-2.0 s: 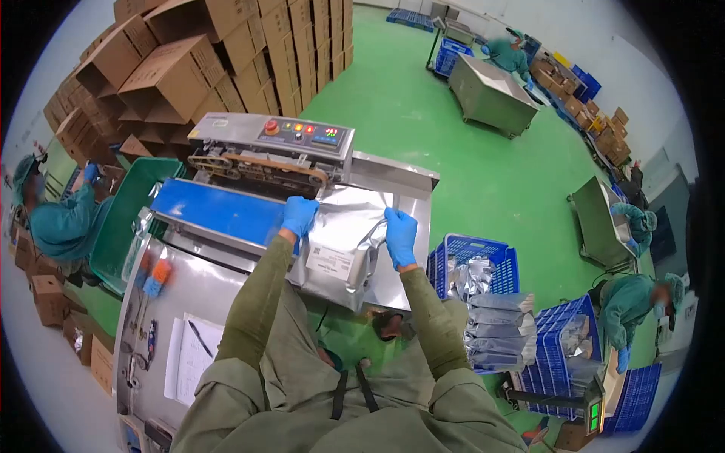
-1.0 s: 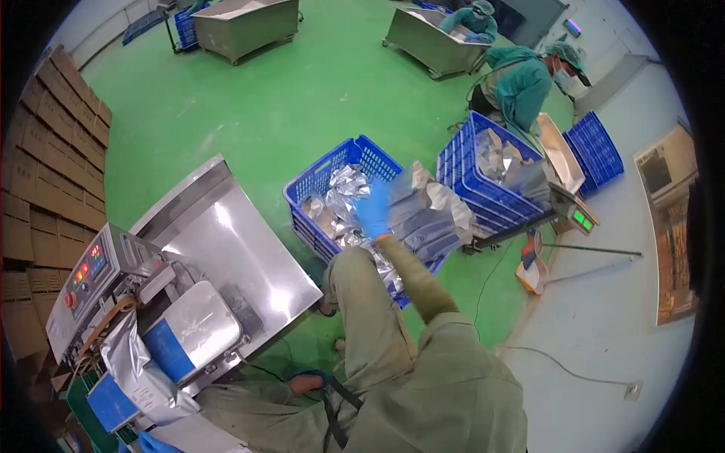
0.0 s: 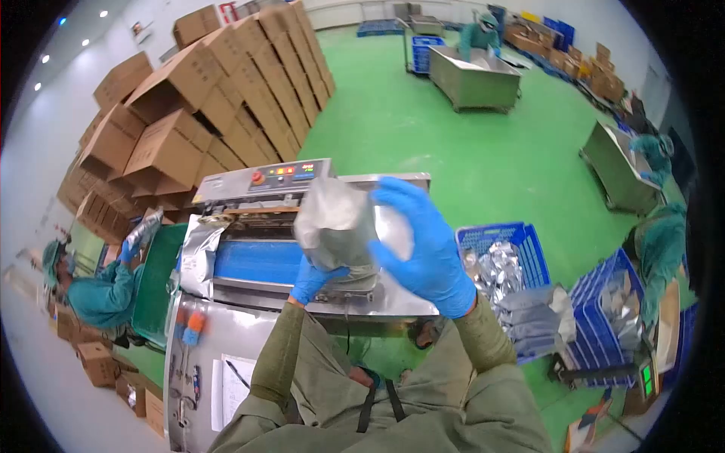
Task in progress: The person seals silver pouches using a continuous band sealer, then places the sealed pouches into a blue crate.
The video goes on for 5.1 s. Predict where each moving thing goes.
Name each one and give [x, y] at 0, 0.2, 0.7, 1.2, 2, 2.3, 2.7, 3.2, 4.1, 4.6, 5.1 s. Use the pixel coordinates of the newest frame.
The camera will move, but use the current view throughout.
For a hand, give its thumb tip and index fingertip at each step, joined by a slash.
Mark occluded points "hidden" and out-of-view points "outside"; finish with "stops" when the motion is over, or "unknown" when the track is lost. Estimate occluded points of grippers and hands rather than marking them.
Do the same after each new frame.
silver foil pouch: [338, 230] [336, 232] [348, 253] [358, 260] [270, 242] [208, 258] [208, 258] [208, 258] [208, 258] hidden hidden
silver foil pouch: [530, 301] [530, 301] [530, 301] [530, 301] [530, 301] [531, 298] [538, 284] [343, 220] [333, 255] [356, 260] [314, 262]
left hand: [348, 266]/[332, 236] [337, 273]/[327, 243] [288, 251]/[292, 231] [319, 230]/[318, 240] [248, 250]/[248, 250] [232, 303]/[229, 302] [273, 297]/[264, 286] [368, 267]/[355, 231] [279, 249]/[281, 237] [317, 232]/[316, 240] [281, 231]/[283, 234]
right hand: [376, 233]/[378, 203] [367, 232]/[367, 219] [386, 238]/[383, 227] [377, 220]/[377, 234] [417, 231]/[420, 234] [543, 300]/[548, 298] [547, 266]/[548, 271] [351, 255]/[342, 235] [366, 234]/[364, 225] [378, 219]/[378, 230] [337, 222]/[338, 231]

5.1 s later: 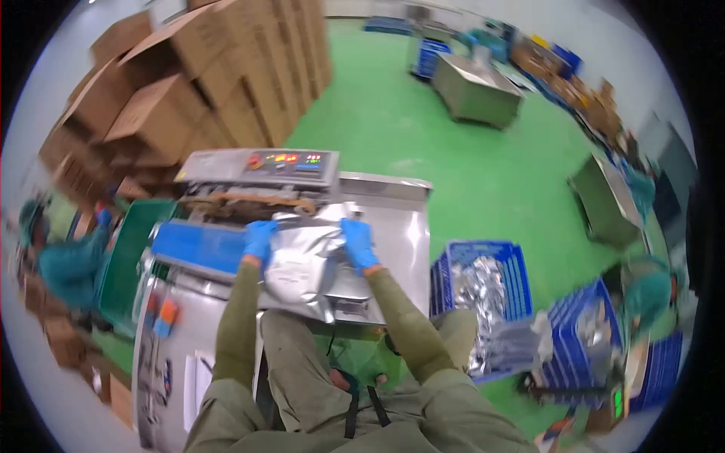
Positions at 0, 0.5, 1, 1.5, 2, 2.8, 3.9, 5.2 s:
silver foil pouch: [304, 260] [187, 243] [187, 243] [187, 243] [187, 243] [187, 243] hidden hidden
silver foil pouch: [517, 330] [526, 324] [553, 293] [337, 241] [340, 272] [330, 277] [140, 260] [140, 260]
silver foil pouch: [518, 344] [518, 344] [518, 344] [518, 344] [518, 344] [518, 344] [523, 342] [374, 306]
left hand: [274, 224]/[274, 228] [205, 287]/[202, 284] [365, 320]/[360, 298] [345, 272]/[332, 241] [293, 259]/[294, 247] [311, 229]/[309, 235] [199, 314]/[196, 310] [298, 254]/[307, 241]
right hand: [339, 222]/[338, 233] [527, 326]/[535, 322] [527, 295]/[531, 295] [395, 247]/[399, 235] [399, 251]/[402, 244] [378, 230]/[375, 241] [529, 337]/[530, 341] [418, 257]/[420, 251]

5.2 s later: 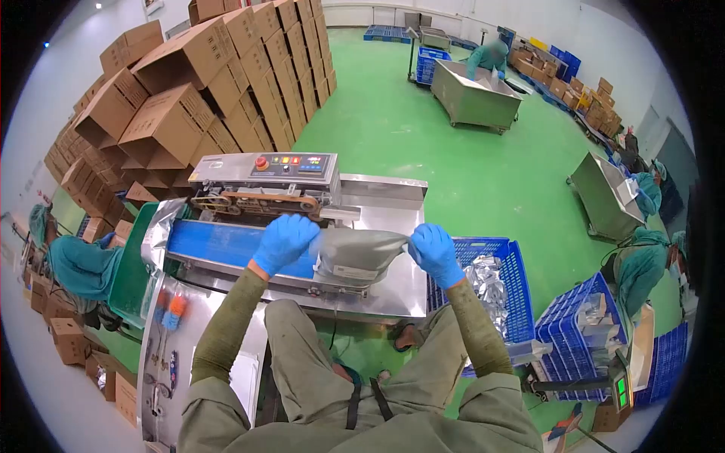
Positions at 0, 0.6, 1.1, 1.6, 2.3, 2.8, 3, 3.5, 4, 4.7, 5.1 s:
silver foil pouch: [358, 255] [336, 257] [319, 252] [153, 229] [153, 229] [153, 229] [153, 229] [153, 229] [153, 229] hidden hidden
silver foil pouch: [527, 352] [527, 352] hidden hidden [446, 237] [340, 224] [343, 228] [343, 250] [348, 258] [164, 239] [164, 239]
left hand: [301, 241]/[309, 229] [315, 228]/[312, 234] [268, 220]/[271, 222] unknown
right hand: [409, 241]/[411, 236] [379, 218]/[377, 228] [343, 221]/[347, 223] unknown

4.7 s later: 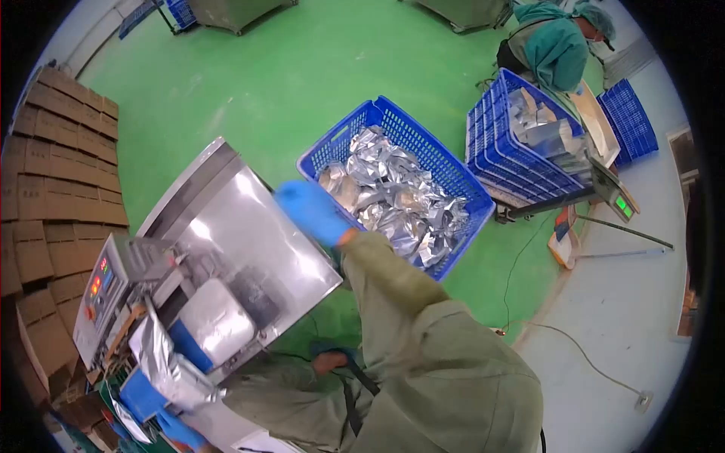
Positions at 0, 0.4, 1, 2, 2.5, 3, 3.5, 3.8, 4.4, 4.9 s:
silver foil pouch: hidden hidden [359, 152] [163, 343] [180, 377] [210, 331] [182, 348] [137, 399] stops
silver foil pouch: hidden hidden hidden hidden hidden hidden hidden [373, 195] [390, 183] [154, 330]

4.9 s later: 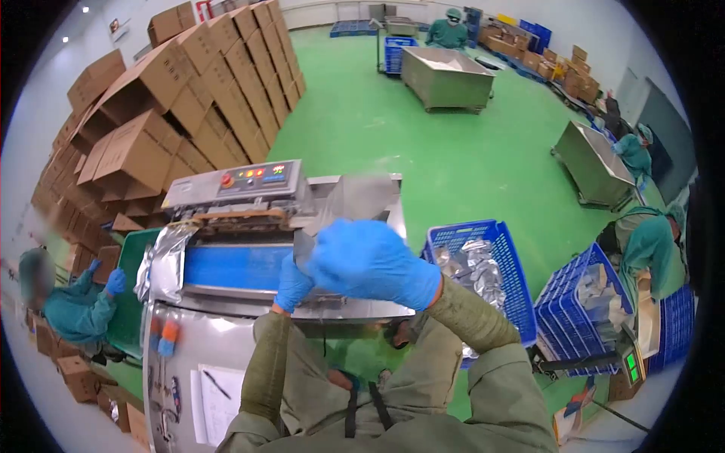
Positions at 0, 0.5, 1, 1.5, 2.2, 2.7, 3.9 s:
silver foil pouch: [351, 215] [317, 239] [316, 242] [307, 264] [151, 268] stops
silver foil pouch: hidden hidden hidden hidden [485, 327] [486, 324] [308, 229]
left hand: [329, 268]/[320, 243] [287, 263]/[283, 249] [271, 236]/[273, 237] [277, 235]/[274, 242] [222, 313]/[220, 313] [242, 338]/[241, 334] [257, 249]/[256, 234]
right hand: [328, 264]/[332, 255] [345, 244]/[348, 238] [359, 229]/[356, 233] [337, 222]/[337, 236] [483, 315]/[487, 314] [500, 310]/[499, 318] [338, 228]/[342, 221]

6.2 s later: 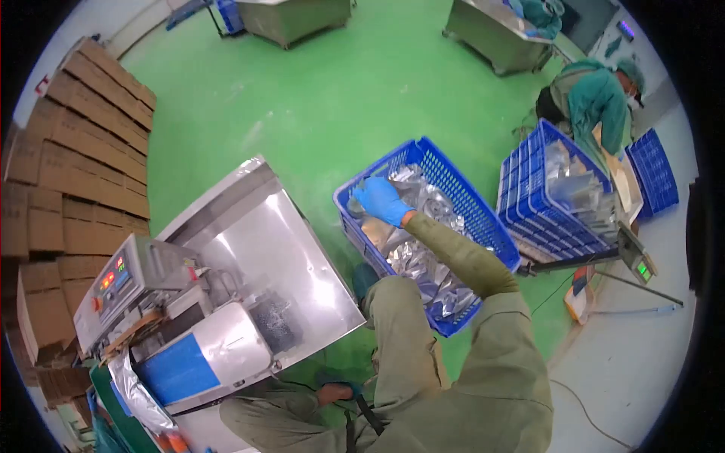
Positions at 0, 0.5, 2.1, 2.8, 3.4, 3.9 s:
silver foil pouch: hidden [149, 451] [217, 378] [184, 368] [157, 378] [157, 378]

